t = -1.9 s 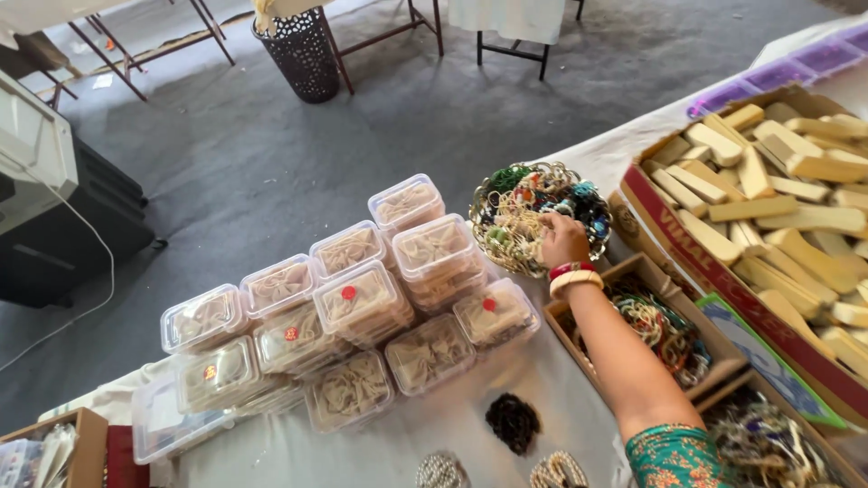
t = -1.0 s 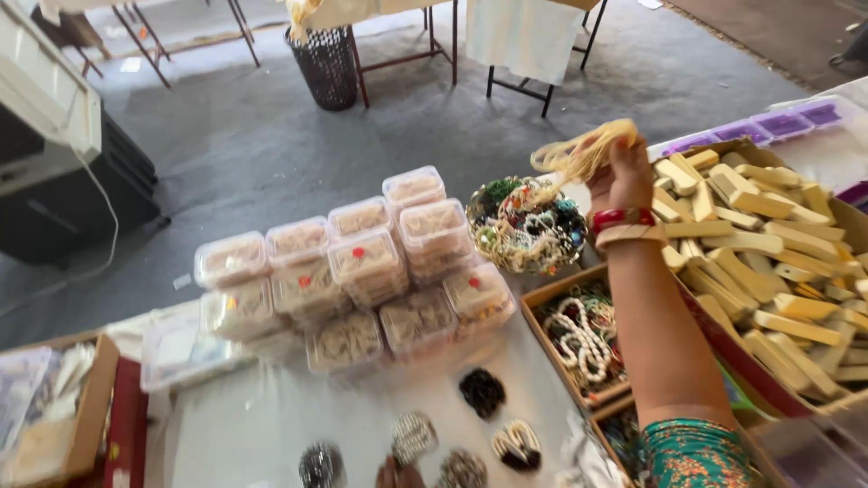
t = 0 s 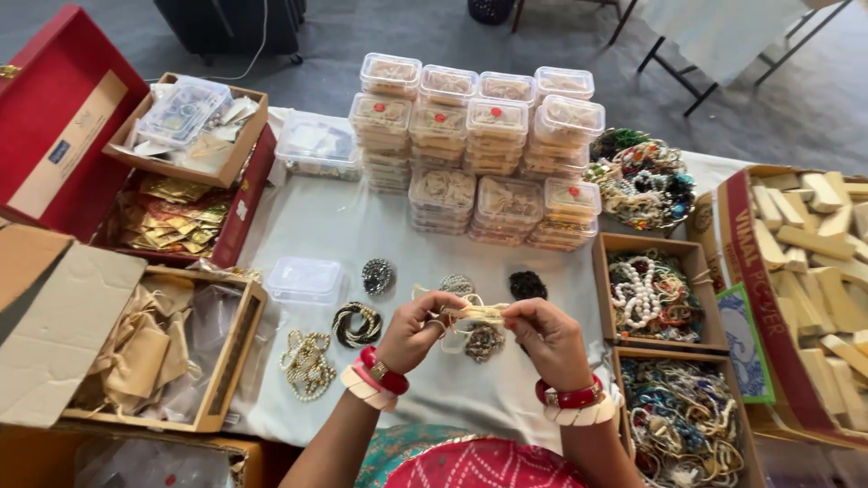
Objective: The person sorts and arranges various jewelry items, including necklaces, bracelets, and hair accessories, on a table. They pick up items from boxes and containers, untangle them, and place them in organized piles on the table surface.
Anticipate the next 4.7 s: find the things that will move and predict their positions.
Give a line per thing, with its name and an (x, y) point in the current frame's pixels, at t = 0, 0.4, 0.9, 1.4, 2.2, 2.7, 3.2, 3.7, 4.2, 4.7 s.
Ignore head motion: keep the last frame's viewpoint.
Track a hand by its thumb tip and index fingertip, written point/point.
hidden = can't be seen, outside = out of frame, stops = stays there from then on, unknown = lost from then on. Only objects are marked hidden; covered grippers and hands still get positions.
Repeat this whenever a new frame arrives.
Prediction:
cream seed-bead necklace: (476, 314) (502, 349) (492, 338) (523, 300) (521, 306) (544, 306) (492, 318) (465, 288) (449, 288) (423, 278)
golden-cream seed-bead necklace: (479, 320) (503, 356) (493, 344) (535, 314) (531, 305) (576, 313) (535, 304) (492, 306) (593, 297) (605, 300)
left hand: (442, 322)/(461, 304) (493, 349)/(482, 312) (491, 317)/(492, 304) (495, 315)/(487, 307) (484, 306)/(483, 304) (479, 327)/(493, 322) (491, 317)/(485, 316) (447, 273)/(458, 276) (447, 299)/(451, 285) (450, 277)/(458, 249)
right hand: (514, 321)/(507, 315) (521, 327)/(516, 309) (507, 335)/(505, 321) (591, 300)/(584, 297) (609, 291)/(608, 284) (684, 289)/(682, 287) (581, 304)/(586, 291) (497, 330)/(491, 318) (590, 304)/(586, 286) (637, 299)/(652, 278)

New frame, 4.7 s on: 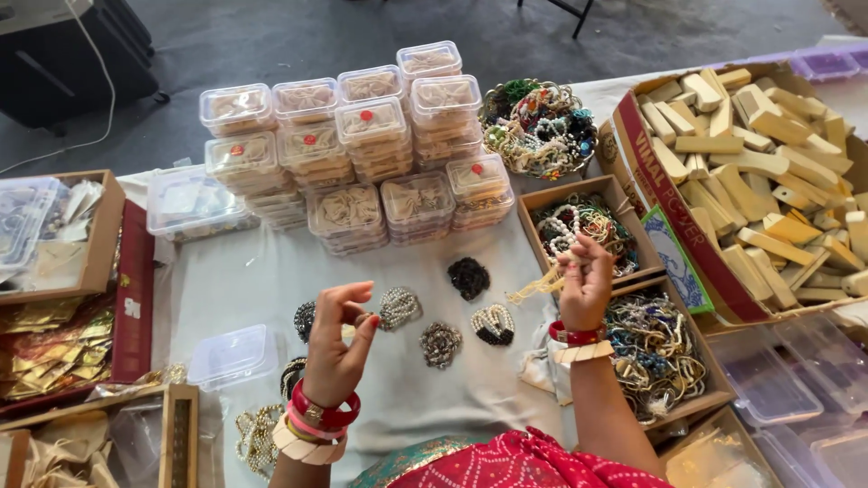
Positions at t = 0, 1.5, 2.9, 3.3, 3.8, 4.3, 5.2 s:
cream seed-bead necklace: (347, 332) (461, 291) (414, 311) (435, 333) (402, 316) (428, 345) (402, 354)
golden-cream seed-bead necklace: (536, 286) (526, 302) stops
left hand: (375, 321)/(371, 290) (407, 327)/(417, 343) (412, 319)/(422, 303) (422, 338)/(439, 334) (403, 323)/(411, 315) (410, 326)/(428, 345) (378, 328)/(417, 333)
right hand: (571, 262)/(578, 239) (510, 265)/(507, 266) (434, 354)/(434, 349) (445, 324)/(444, 327) (426, 355)/(433, 351) (421, 363)/(420, 319) (413, 363)/(409, 341)

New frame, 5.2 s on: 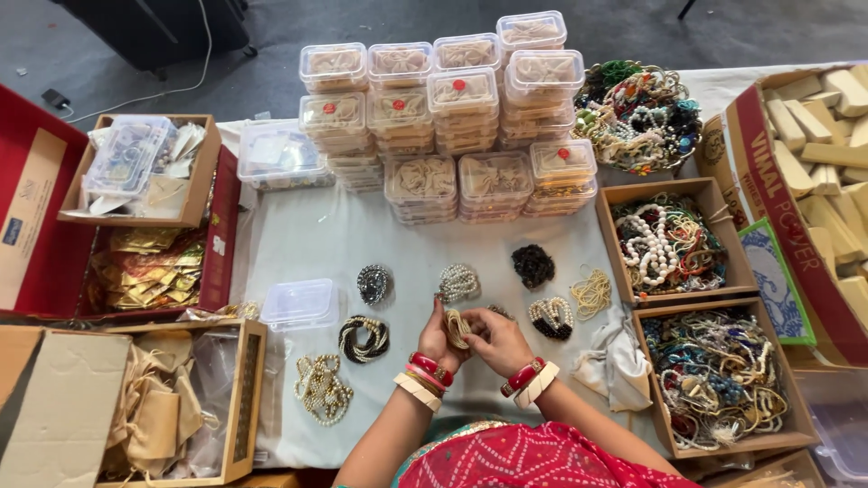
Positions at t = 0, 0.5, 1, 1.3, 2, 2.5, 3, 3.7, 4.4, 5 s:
cream seed-bead necklace: (457, 328) (429, 289) (406, 257) (414, 254) stops
golden-cream seed-bead necklace: (590, 293) (590, 293) (590, 293) (615, 276) (591, 308) (600, 291) (574, 324) (485, 283) (483, 292) (491, 293)
left hand: (436, 299)/(473, 310) (412, 255)/(409, 257) (416, 276)/(412, 253) (451, 309)/(451, 292) (497, 301)/(497, 279) (510, 327)/(516, 330) (516, 336)/(507, 337) (456, 279)/(477, 290) (472, 286)/(498, 292) (473, 292)/(491, 308)
right hand: (467, 338)/(465, 316) (511, 326)/(512, 305) (591, 306)/(589, 293) (585, 296)/(581, 287) (589, 270)/(590, 267) (752, 260)/(756, 252) (522, 327)/(513, 295) (508, 314)/(505, 309) (497, 303)/(494, 294) (503, 294)/(501, 302)

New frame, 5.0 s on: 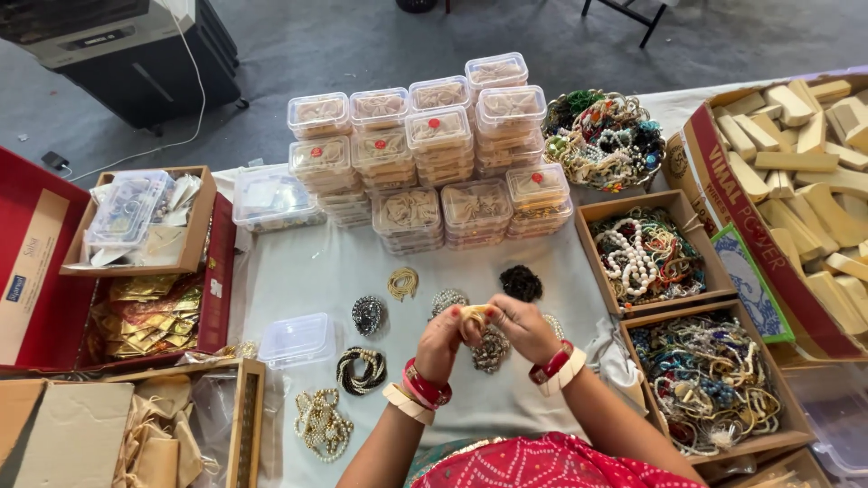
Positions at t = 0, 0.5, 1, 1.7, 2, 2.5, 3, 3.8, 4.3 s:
golden-cream seed-bead necklace: (476, 312) (465, 307) (484, 324) (467, 332) (454, 285) (479, 265) stops
beige bead necklace: hidden hidden hidden hidden hidden hidden hidden (624, 124) (545, 236)
left hand: (459, 312)/(478, 327) (464, 316)/(475, 300) (478, 323)/(481, 332) (464, 305)/(472, 312) (436, 286)/(428, 286) (417, 324)/(414, 324) (412, 324)/(411, 319) (414, 324)/(413, 320) (453, 283)/(460, 267)
right hand: (488, 312)/(488, 320) (485, 333)/(488, 328) (484, 337)/(474, 309) (461, 324)/(468, 317) (455, 289)/(458, 288) (498, 261)/(493, 257) (580, 200)/(581, 192) (640, 110)/(641, 111) (576, 197)/(574, 189)

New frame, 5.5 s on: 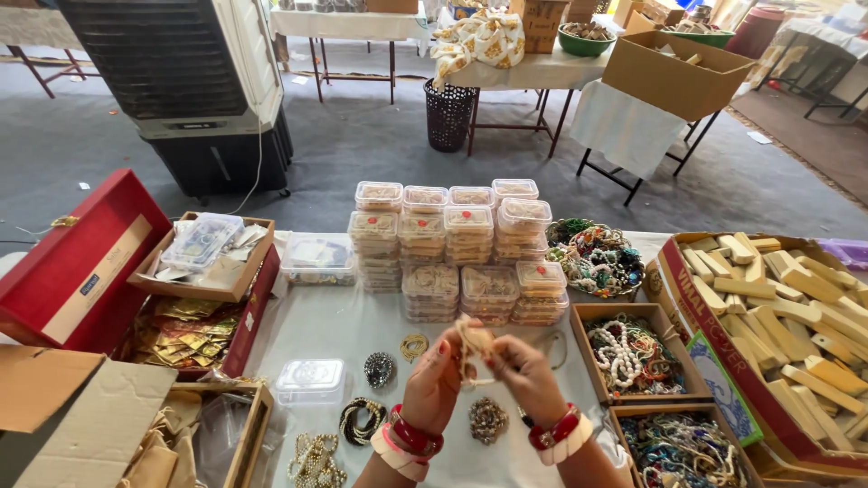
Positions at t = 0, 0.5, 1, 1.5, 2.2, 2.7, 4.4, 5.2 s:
beige bead necklace: (473, 350) (469, 359) (473, 388) (460, 361) (450, 343) stops
thin off-white bead strand: (553, 350) (553, 350) (553, 350) (553, 350) (549, 348) (546, 346) (531, 426) (473, 422)
left hand: (447, 341)/(476, 334) (458, 336)/(471, 353) (463, 377)/(468, 388) (424, 375)/(429, 387) (427, 401)/(424, 405) (422, 396)/(419, 398) (495, 403)/(522, 424) (438, 384)/(447, 380)
right hand: (487, 362)/(485, 362) (474, 366)/(487, 346) (474, 391)/(469, 382) (462, 361)/(464, 354) (525, 324)/(525, 321) (553, 356)/(565, 354) (551, 421)/(545, 418) unknown

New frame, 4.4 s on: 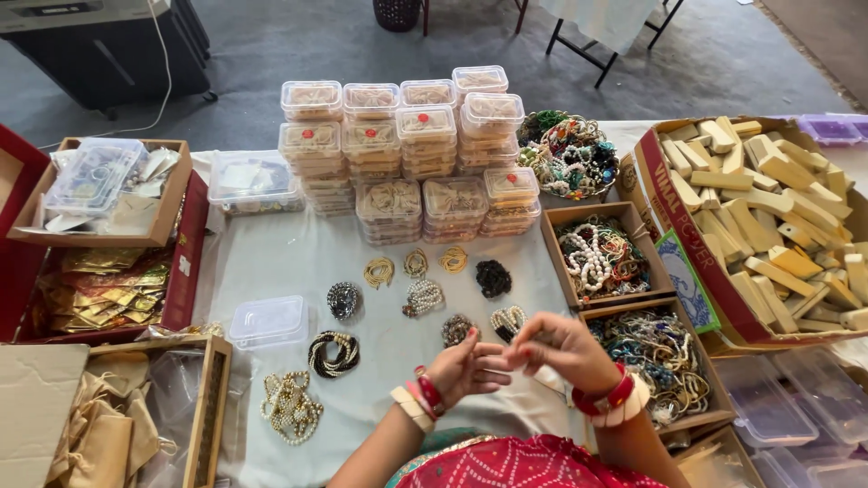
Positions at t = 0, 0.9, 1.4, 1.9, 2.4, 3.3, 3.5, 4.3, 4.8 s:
thin off-white bead strand: (507, 355) (450, 344) (468, 337) (488, 330) (512, 321) (523, 324) (526, 328) (536, 349) (524, 334)
left hand: (470, 330)/(497, 346) (412, 308)/(420, 303) unknown

